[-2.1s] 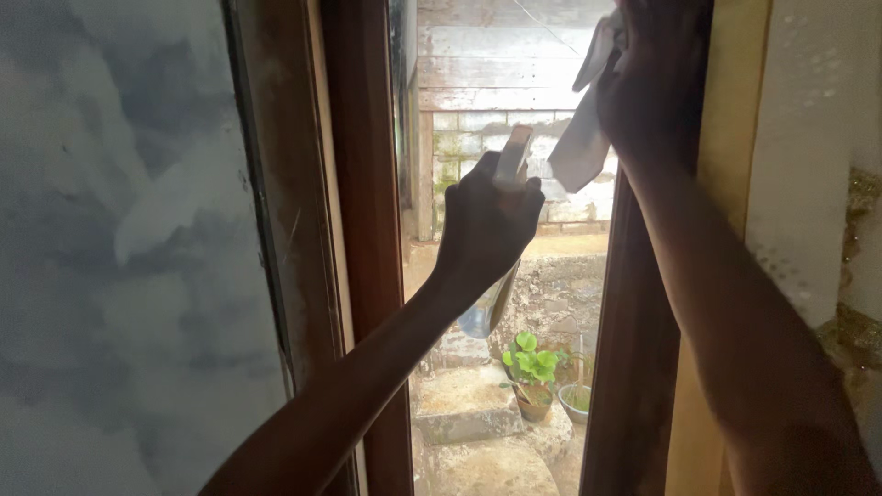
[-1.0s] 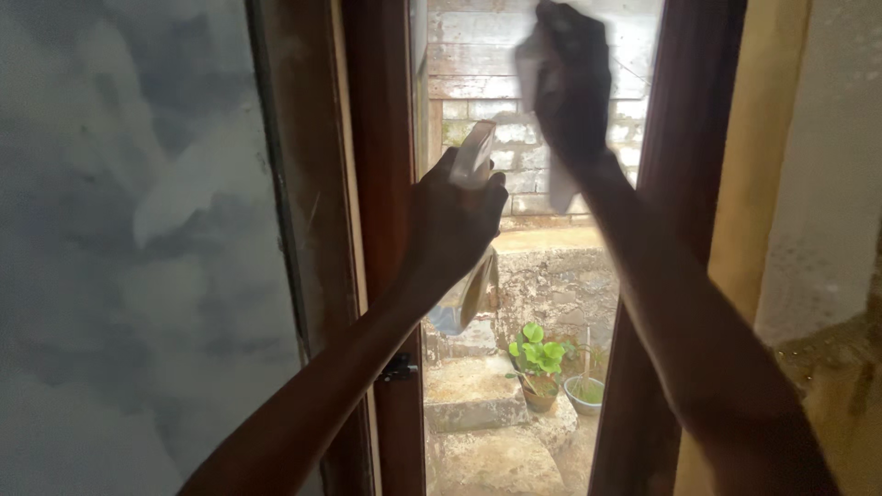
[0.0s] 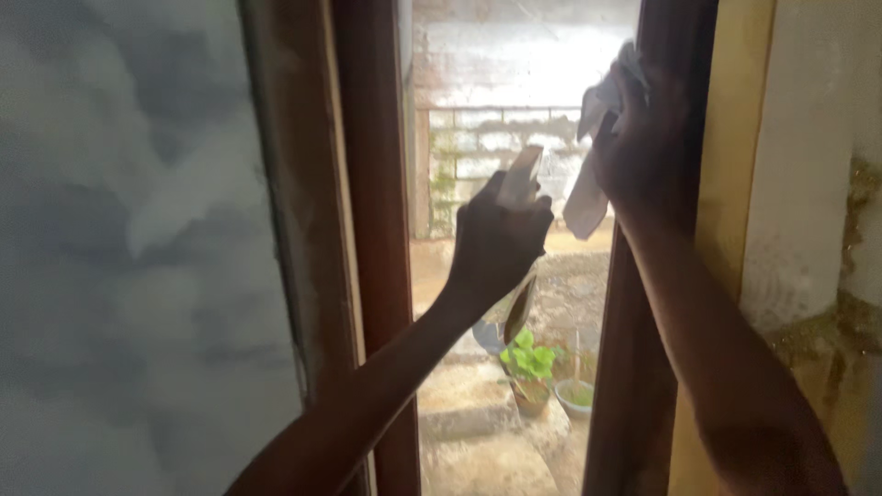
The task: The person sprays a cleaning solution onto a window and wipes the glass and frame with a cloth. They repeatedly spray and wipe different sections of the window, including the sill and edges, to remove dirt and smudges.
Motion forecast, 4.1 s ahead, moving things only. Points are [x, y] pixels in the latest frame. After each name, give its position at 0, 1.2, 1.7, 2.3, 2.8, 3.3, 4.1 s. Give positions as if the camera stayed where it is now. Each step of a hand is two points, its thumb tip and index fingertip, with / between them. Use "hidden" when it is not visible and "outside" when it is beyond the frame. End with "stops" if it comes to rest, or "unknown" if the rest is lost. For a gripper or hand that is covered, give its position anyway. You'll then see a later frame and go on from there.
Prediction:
clear plastic spray bottle: [507, 254] [414, 342] [415, 353] [453, 312] [448, 378] [418, 440] [407, 413]
white wiping cloth: [597, 138] [427, 216] [467, 371] [531, 375] [544, 314] [429, 243] [501, 194]
left hand: [546, 210]/[540, 203] [440, 292]/[427, 281] [438, 297]/[431, 286] [488, 256]/[467, 251] [476, 328]/[459, 319] [442, 390]/[427, 356] [430, 362]/[413, 339]
right hand: [623, 105]/[616, 73] [420, 198]/[401, 183] [432, 368]/[432, 355] [532, 352]/[520, 335] [542, 286]/[548, 261] [424, 224]/[420, 204] [503, 162]/[504, 133]

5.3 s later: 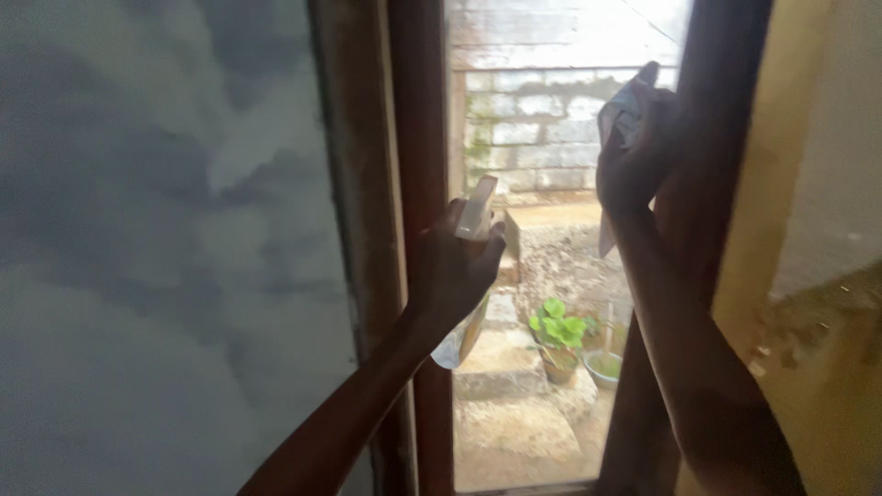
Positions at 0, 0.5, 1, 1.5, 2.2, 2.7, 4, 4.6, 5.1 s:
clear plastic spray bottle: [466, 276] [418, 284] [420, 326] [422, 323] [431, 208] [444, 189] [464, 208] [447, 183] [447, 170]
white wiping cloth: [620, 138] [444, 132] [474, 304] [477, 302] [448, 101] [488, 44] [487, 38] [539, 55] [617, 54]
left hand: [502, 227]/[485, 203] [452, 236]/[434, 223] [447, 279]/[435, 270] [450, 276]/[441, 267] [468, 151]/[444, 127] [482, 134]/[457, 111] [501, 148]/[481, 154] [474, 130]/[460, 136] [476, 113]/[465, 112]
right hand: [608, 116]/[623, 87] [431, 127]/[431, 93] [443, 309]/[447, 284] [447, 293]/[452, 278] [433, 102]/[440, 64] [496, 24]/outside [475, 19]/outside [543, 18]/outside [624, 16]/outside

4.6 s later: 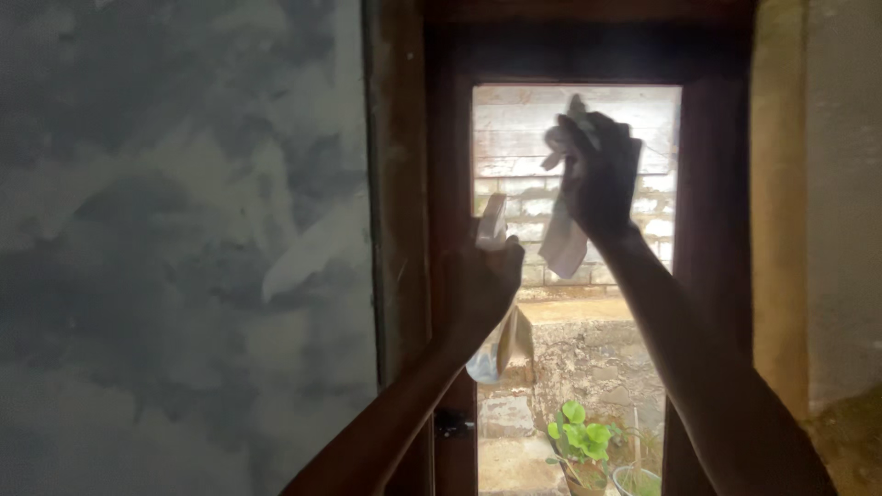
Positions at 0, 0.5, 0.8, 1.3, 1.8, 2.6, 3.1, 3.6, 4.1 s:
clear plastic spray bottle: [489, 292] [488, 279] [491, 282] [503, 297] [520, 303] [494, 365] [507, 386] [480, 441] outside
white wiping cloth: [565, 179] [634, 176] [530, 167] [543, 184] [635, 209] [509, 302] [626, 280] [576, 314] [477, 398]
left hand: [514, 245]/[500, 249] [515, 231]/[503, 228] [523, 232]/[516, 236] [537, 244]/[522, 234] [549, 254]/[534, 227] [522, 312]/[501, 279] [538, 337]/[522, 317] [510, 386]/[498, 369] outside/[480, 481]
right hand: [566, 150]/[562, 125] [637, 146]/[646, 117] [523, 141]/[518, 120] [541, 166]/[532, 143] [656, 192]/[654, 167] [483, 308]/[494, 283] [623, 258]/[614, 244] [569, 293]/[564, 279] [465, 389]/[467, 368]

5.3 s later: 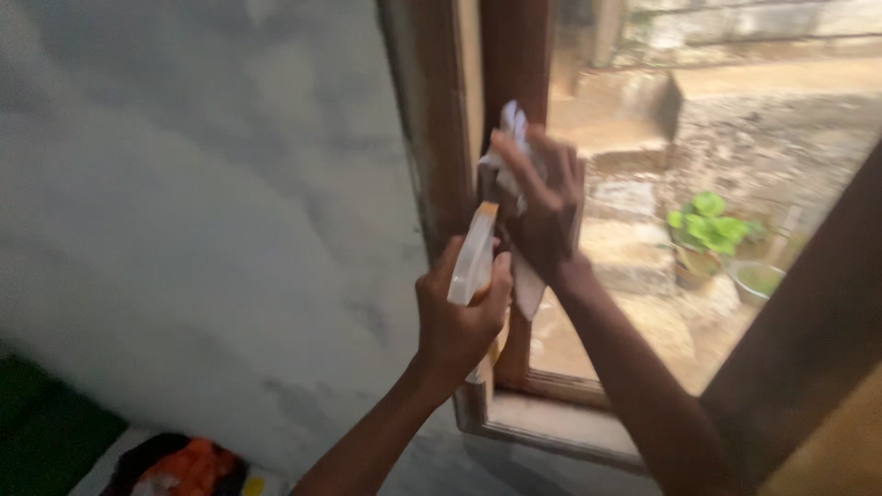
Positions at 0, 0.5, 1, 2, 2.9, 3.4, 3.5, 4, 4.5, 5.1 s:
clear plastic spray bottle: [480, 298] [485, 126] [528, 16] [496, 269] [462, 356] [458, 343] [456, 336] [450, 355] [487, 402] [520, 408]
white wiping cloth: [511, 179] [517, 6] [513, 79] [505, 190] [505, 347] [500, 290] [503, 255] [502, 338] [521, 370] [626, 406]
left hand: [505, 259]/[495, 245] [534, 30]/outside outside [518, 220]/[507, 191] [484, 319]/[478, 307] [487, 314]/[480, 295] [484, 310]/[478, 290] [477, 334]/[476, 316] [512, 389]/[511, 364] [548, 396]/[547, 383]
right hand: [497, 179]/[500, 141] outside unknown

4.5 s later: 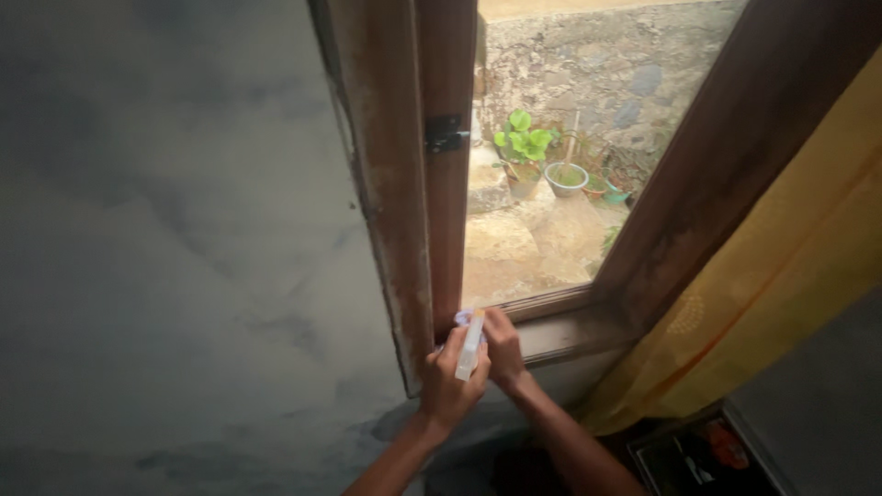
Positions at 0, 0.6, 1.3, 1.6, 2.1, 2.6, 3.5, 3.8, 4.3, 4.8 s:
clear plastic spray bottle: [464, 368] [488, 359] [466, 377] [467, 370] [500, 357] [505, 354] [499, 360] [518, 353] [528, 335] [531, 326]
white wiping cloth: [467, 324] [555, 318] [471, 323] [478, 316] [554, 318] [546, 324] [523, 314] [563, 305] [585, 254] [596, 241]
left hand: [483, 345]/[475, 322] [510, 338]/[505, 325] [484, 355]/[476, 341] [484, 352]/[477, 335] [519, 336]/[514, 326] [525, 332]/[521, 323] [518, 338]/[512, 329] [535, 331]/[531, 322] [548, 314]/[544, 304] [555, 301]/[551, 291]
right hand: [469, 336]/[470, 315] [587, 298]/[592, 284] [470, 330]/[473, 308] [484, 326]/[483, 305] [587, 303]/[591, 283] [565, 310]/[565, 289] [530, 312]/[530, 296] [581, 294]/[586, 280] [615, 224]/[622, 212] [618, 225]/[625, 206]

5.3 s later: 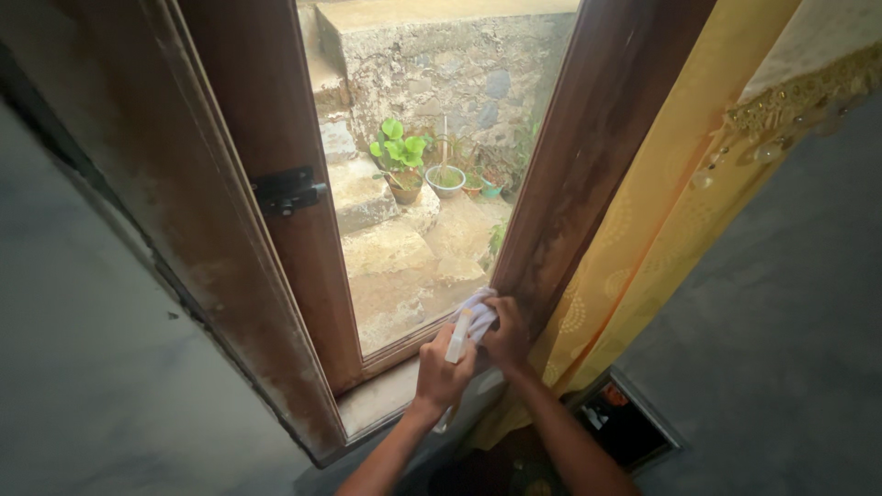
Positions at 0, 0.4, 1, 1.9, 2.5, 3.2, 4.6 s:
clear plastic spray bottle: [452, 368] [467, 338] [477, 272] [431, 360] [405, 366] [400, 374] [385, 376]
white wiping cloth: [478, 314] [489, 273] [496, 321] [491, 244] [486, 240] [462, 292] [464, 173]
left hand: [471, 340]/[466, 335] [489, 311]/[485, 281] [498, 241]/[494, 243] [456, 327]/[451, 321] [429, 331]/[426, 322] [425, 340]/[420, 330] [411, 339]/[404, 323]
right hand: [481, 321]/[487, 302] [491, 281]/[497, 264] [507, 304]/[513, 293] [508, 199]/[519, 193] [494, 229]/[499, 204] [466, 267]/[480, 248] [467, 144]/[477, 122]

